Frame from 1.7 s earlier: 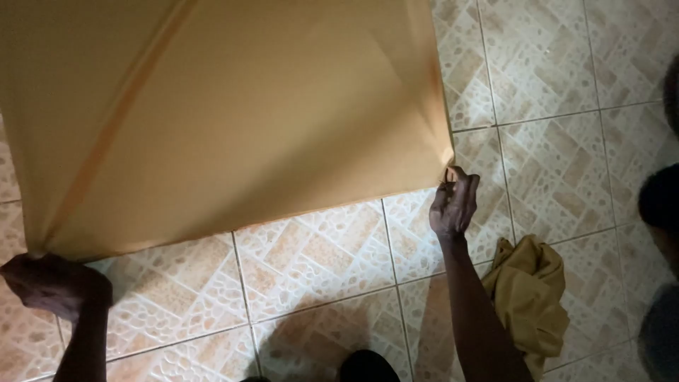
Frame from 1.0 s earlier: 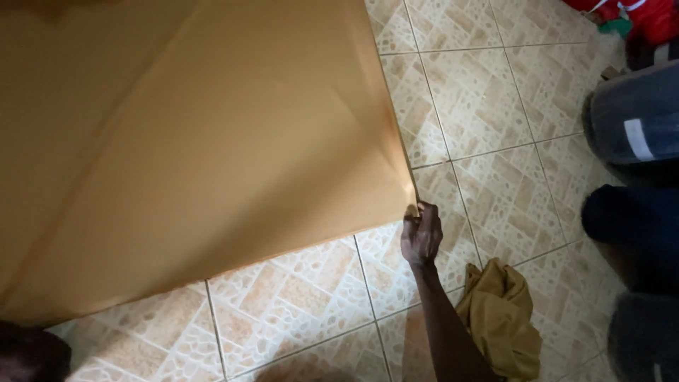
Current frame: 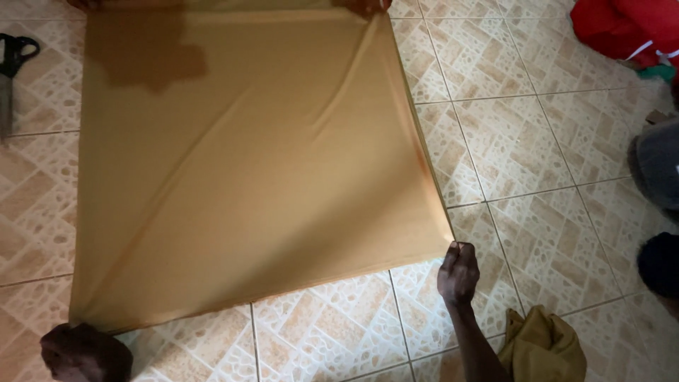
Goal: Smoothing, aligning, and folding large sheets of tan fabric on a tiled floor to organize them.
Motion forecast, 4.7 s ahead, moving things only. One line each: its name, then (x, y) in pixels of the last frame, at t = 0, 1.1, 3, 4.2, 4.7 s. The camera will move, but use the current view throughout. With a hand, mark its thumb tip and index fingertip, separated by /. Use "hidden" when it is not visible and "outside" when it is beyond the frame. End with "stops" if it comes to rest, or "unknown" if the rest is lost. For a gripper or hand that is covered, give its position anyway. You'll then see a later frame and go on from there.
folded tan fabric sheet: (249, 154) (249, 156) (264, 159) stops

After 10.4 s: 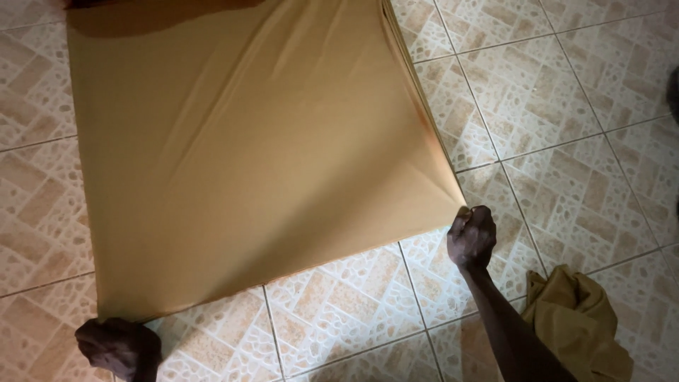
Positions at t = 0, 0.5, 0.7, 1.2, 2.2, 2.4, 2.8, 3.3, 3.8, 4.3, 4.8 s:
folded tan fabric sheet: (250, 140) (254, 141) (254, 141) (253, 143) (259, 141) (262, 143) (262, 135) (267, 120) (284, 125) (281, 130) (276, 126)
left hand: (101, 326)/(101, 326) (104, 322)/(104, 323) (105, 322)/(105, 323) (100, 326)/(100, 322) (100, 323)/(101, 326) (101, 322)/(101, 323) (106, 324)/(104, 324) (109, 323)/(111, 323) (111, 321)/(108, 321) (108, 323)/(103, 321) (111, 324)/(116, 324)
right hand: (471, 213)/(472, 219) (472, 212)/(473, 221) (472, 212)/(473, 221) (472, 213)/(472, 222) (472, 212)/(471, 222) (473, 212)/(472, 221) (473, 214)/(472, 221) (477, 212)/(478, 218) (478, 211)/(477, 222) (468, 208)/(467, 216) (485, 208)/(488, 218)

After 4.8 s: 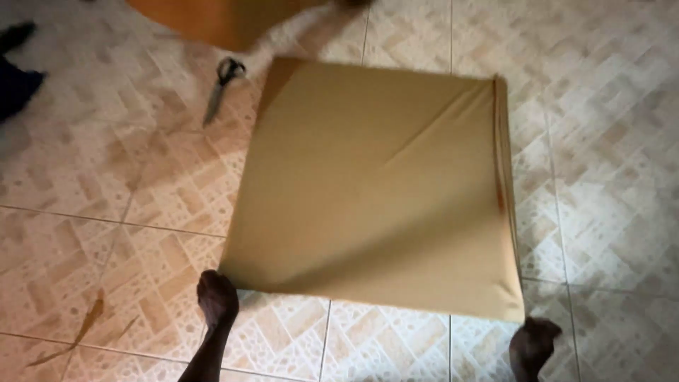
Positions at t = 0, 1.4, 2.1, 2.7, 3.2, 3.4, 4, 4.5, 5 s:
folded tan fabric sheet: (379, 183) (386, 223) stops
long loose tan fabric: (228, 19) (228, 19) (332, 184) (374, 199) (293, 185) (342, 188) (329, 238) (322, 261) (312, 261)
left hand: (217, 281)/(218, 282) (178, 206)/(207, 202) outside outside outside outside outside unknown
right hand: (534, 320)/(535, 331) (365, 269)/(355, 244) (343, 348)/(345, 347) outside outside outside outside outside unknown

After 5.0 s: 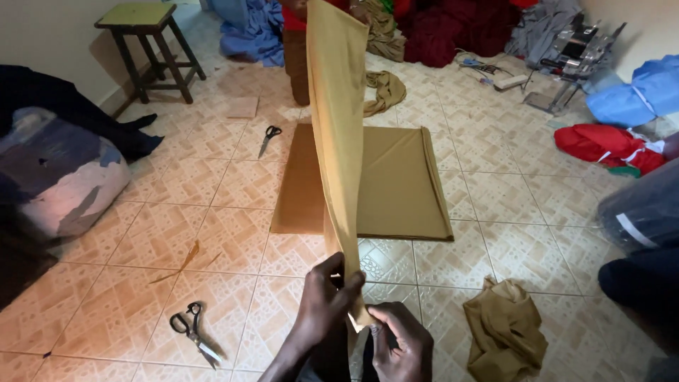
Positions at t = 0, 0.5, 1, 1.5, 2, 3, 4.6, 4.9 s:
long loose tan fabric: (339, 138) (335, 161) (336, 171) (342, 187) (346, 186) (314, 162) (320, 132) (372, 50)
left hand: (363, 271)/(355, 283) (369, 269)/(355, 285) (365, 270)/(355, 282) (327, 267)/(316, 280) (345, 283)/(337, 298) (275, 234)/(280, 238) unknown
right hand: (379, 316)/(364, 312) (376, 288)/(372, 270) (376, 284)/(376, 278) (413, 287)/(423, 289) (399, 301)/(404, 294) (361, 243)/(349, 253) (406, 183)/(409, 187) (443, 137)/(446, 147)

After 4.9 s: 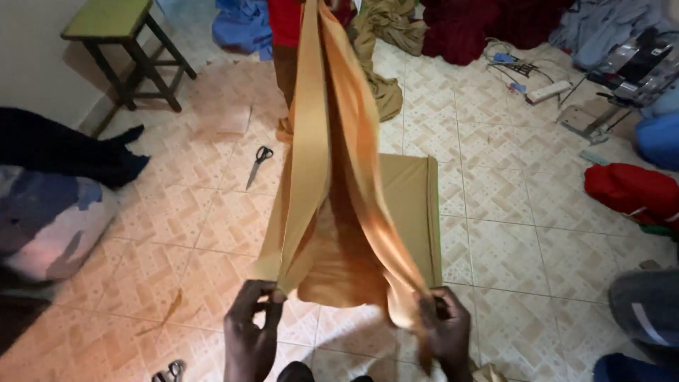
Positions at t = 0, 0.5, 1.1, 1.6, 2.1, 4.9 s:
long loose tan fabric: (334, 191) (353, 209) (336, 204) (329, 198) (330, 201) hidden
left hand: (278, 293)/(281, 295) (368, 361)/(363, 363) (373, 354)/(374, 360) (360, 350)/(358, 353) (360, 351)/(365, 357) unknown
right hand: (417, 295)/(420, 304) (407, 337)/(405, 332) (390, 355)/(390, 337) (386, 352)/(374, 343) (370, 354)/(371, 338) unknown

